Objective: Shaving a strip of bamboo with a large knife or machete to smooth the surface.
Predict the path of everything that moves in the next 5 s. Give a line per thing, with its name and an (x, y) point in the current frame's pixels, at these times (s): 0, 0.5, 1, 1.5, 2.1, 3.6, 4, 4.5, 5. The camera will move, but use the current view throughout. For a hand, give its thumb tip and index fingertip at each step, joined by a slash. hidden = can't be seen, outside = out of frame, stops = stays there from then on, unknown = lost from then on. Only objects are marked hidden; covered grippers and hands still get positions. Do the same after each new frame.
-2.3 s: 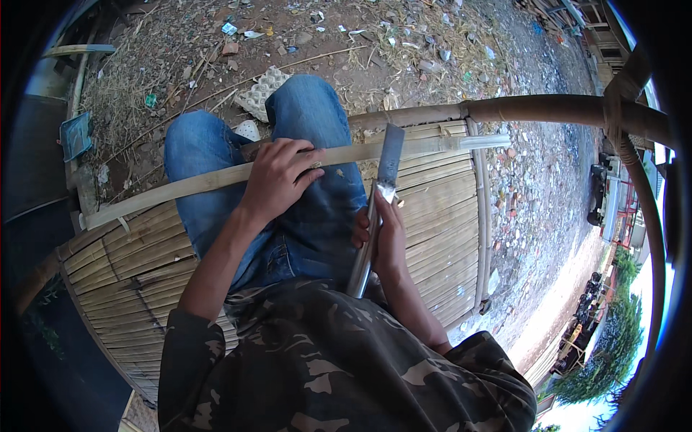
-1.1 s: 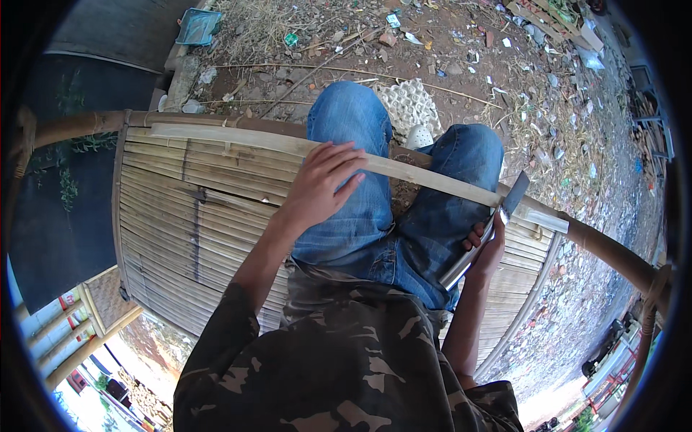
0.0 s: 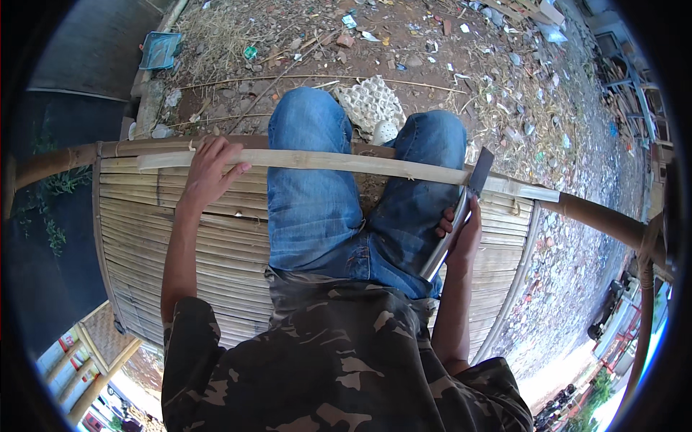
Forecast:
long bamboo strip: (362, 164) (395, 171) (426, 181) (432, 185) (434, 186) (431, 190) (428, 190) stops
large metal-handled knife: (463, 205) (462, 218) (465, 221) (520, 248) (495, 240) (498, 246) (465, 236) (511, 253) (477, 239)
left hand: (249, 164)/(239, 146) (287, 137)/(273, 144) (328, 137)/(311, 145) (365, 145)/(342, 163) (362, 148)/(340, 163) (360, 152)/(340, 168) stops
right hand: (475, 197)/(458, 204) (469, 208)/(456, 212) (473, 211)/(457, 213) (529, 244)/(516, 239) (502, 232)/(486, 233) (505, 237)/(488, 237) (468, 225)/(457, 229) (509, 239)/(494, 245) (480, 227)/(468, 235)

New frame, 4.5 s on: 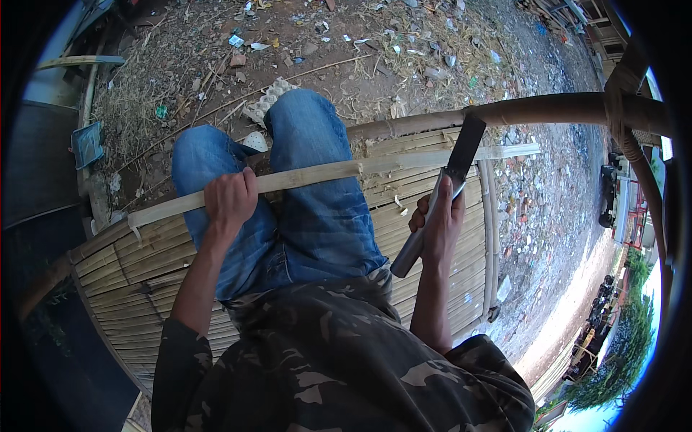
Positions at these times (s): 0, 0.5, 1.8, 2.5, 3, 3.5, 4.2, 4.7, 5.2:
long bamboo strip: (328, 172) (330, 169) (331, 174) (330, 172) (335, 169) (325, 173) (324, 168) (295, 179) (306, 176)
large metal-handled knife: (444, 191) (399, 193) (368, 204) (443, 194) (389, 200) (357, 211) (407, 207) (422, 180) (391, 178)
left hand: (250, 164)/(244, 186) (252, 168)/(247, 189) (261, 158)/(254, 179) (258, 164)/(252, 186) (260, 171)/(253, 191) (260, 157)/(253, 177) (245, 167)/(239, 189) (217, 217)/(197, 227) (249, 201)/(226, 223)
right hand: (434, 177)/(422, 191) (395, 180)/(389, 193) (363, 188)/(368, 201) (418, 183)/(407, 194) (381, 191)/(377, 202) (348, 201)/(350, 207) (405, 195)/(397, 205) (428, 169)/(417, 178) (384, 166)/(380, 180)

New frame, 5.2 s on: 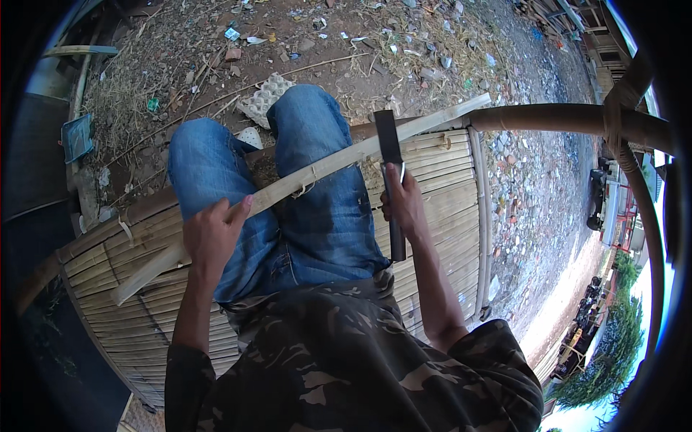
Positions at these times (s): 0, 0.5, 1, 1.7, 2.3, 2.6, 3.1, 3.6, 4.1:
long bamboo strip: (308, 175) (310, 176) (312, 175) (262, 118) (281, 133) (272, 140) (262, 153) (284, 185) (280, 190)
large metal-handled knife: (394, 178) (390, 165) (428, 148) (312, 196) (320, 112) (330, 111) (302, 189) (356, 123) (372, 128)
left hand: (250, 199)/(224, 223) (252, 211)/(230, 231) (257, 232)/(231, 247) (245, 200)/(251, 203) (266, 230)/(269, 239) (259, 234)/(260, 242) (244, 251)/(246, 266) (241, 276)/(236, 278) (238, 276)/(235, 279)
right hand: (387, 167)/(382, 180) (382, 160)/(388, 165) (422, 138)/(421, 151) (321, 215)/(307, 180) (330, 122)/(334, 113) (332, 125)/(338, 117) (318, 186)/(315, 171) (361, 135)/(362, 127) (380, 133)/(379, 129)

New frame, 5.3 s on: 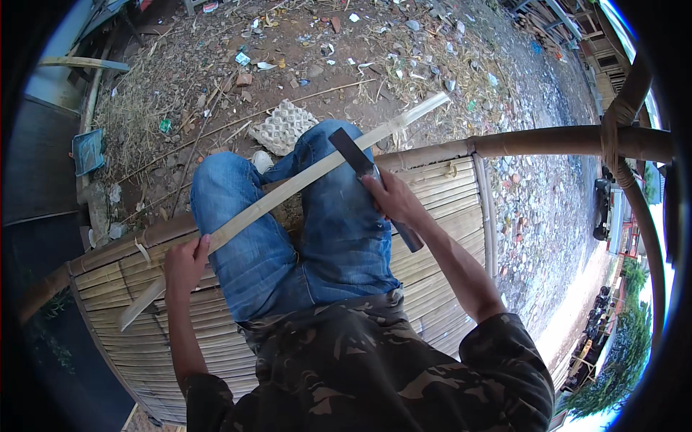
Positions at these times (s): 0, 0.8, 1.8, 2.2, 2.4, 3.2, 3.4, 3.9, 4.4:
long bamboo strip: (281, 193) (267, 194) (299, 209) (302, 207) (298, 208) (301, 210) (300, 210) (300, 208) (295, 235)
large metal-handled knife: (373, 184) (438, 193) (406, 222) (451, 214) (400, 227) (421, 220) (462, 216) (421, 217) (444, 211)
left hand: (208, 237)/(203, 252) (233, 208)/(227, 194) (321, 209)/(303, 201) (321, 211)/(302, 205) (321, 210)/(301, 205) (326, 209)/(301, 209) (328, 210)/(303, 209) (329, 209)/(303, 209) (334, 213)/(311, 218)
right hand: (372, 168)/(377, 177) (442, 180)/(434, 188) (406, 212)/(399, 222) (442, 205)/(430, 216) (398, 216)/(390, 225) (411, 211)/(403, 215) (424, 207)/(412, 219) (414, 211)/(402, 220) (426, 212)/(430, 205)

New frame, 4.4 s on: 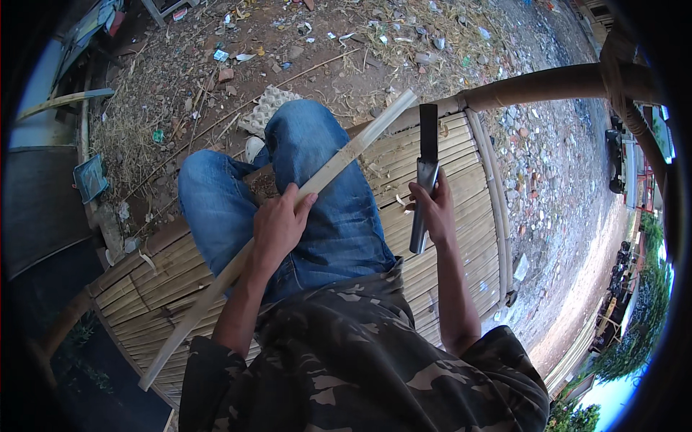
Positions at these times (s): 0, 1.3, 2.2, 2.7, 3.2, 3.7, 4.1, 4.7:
long bamboo strip: (279, 221) (292, 230) (291, 227) (294, 232) (293, 221) (264, 238) (256, 202) (262, 198)
large metal-handled knife: (426, 176) (361, 181) (368, 148) (432, 207) (385, 210) stops
left hand: (314, 194)/(294, 202) (318, 194)/(308, 200) (315, 197)/(306, 201) (208, 302)/(204, 298) (202, 345)/(200, 365) (228, 295)/(222, 302) (210, 251)/(196, 240) (210, 239)/(205, 224)
right hand: (415, 179)/(419, 171) (375, 176)/(374, 167) (371, 157)/(372, 152) (422, 210)/(437, 198) (375, 116)/(389, 94) (388, 109)/(356, 101) (424, 93)/(410, 99) (409, 107)/(448, 101)

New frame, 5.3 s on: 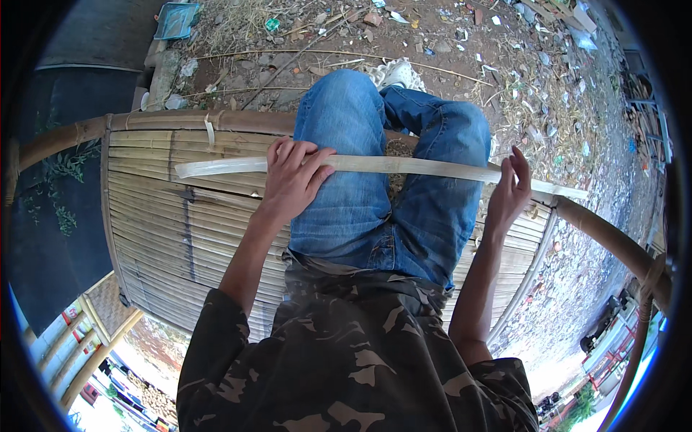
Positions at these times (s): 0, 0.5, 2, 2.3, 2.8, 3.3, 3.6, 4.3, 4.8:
long bamboo strip: (395, 165) (390, 162) (357, 154) (355, 156) (362, 165) (341, 157) (338, 152) (291, 168) (343, 175)
left hand: (329, 169)/(330, 152) (246, 164)/(234, 137) (269, 158)/(258, 137) (272, 156)/(275, 141) (249, 162)/(244, 151) (212, 152)/(211, 137) (188, 149)/(189, 133) (157, 188)/(164, 164) (183, 175)/(198, 166)
right hand: (504, 161)/(515, 149) (451, 142)/(464, 127) (437, 159)/(449, 155) (436, 161)/(448, 157) (403, 173)/(414, 161) (429, 178)/(432, 159) (437, 174)/(444, 164) (456, 188)/(466, 178) (431, 191)/(440, 180)

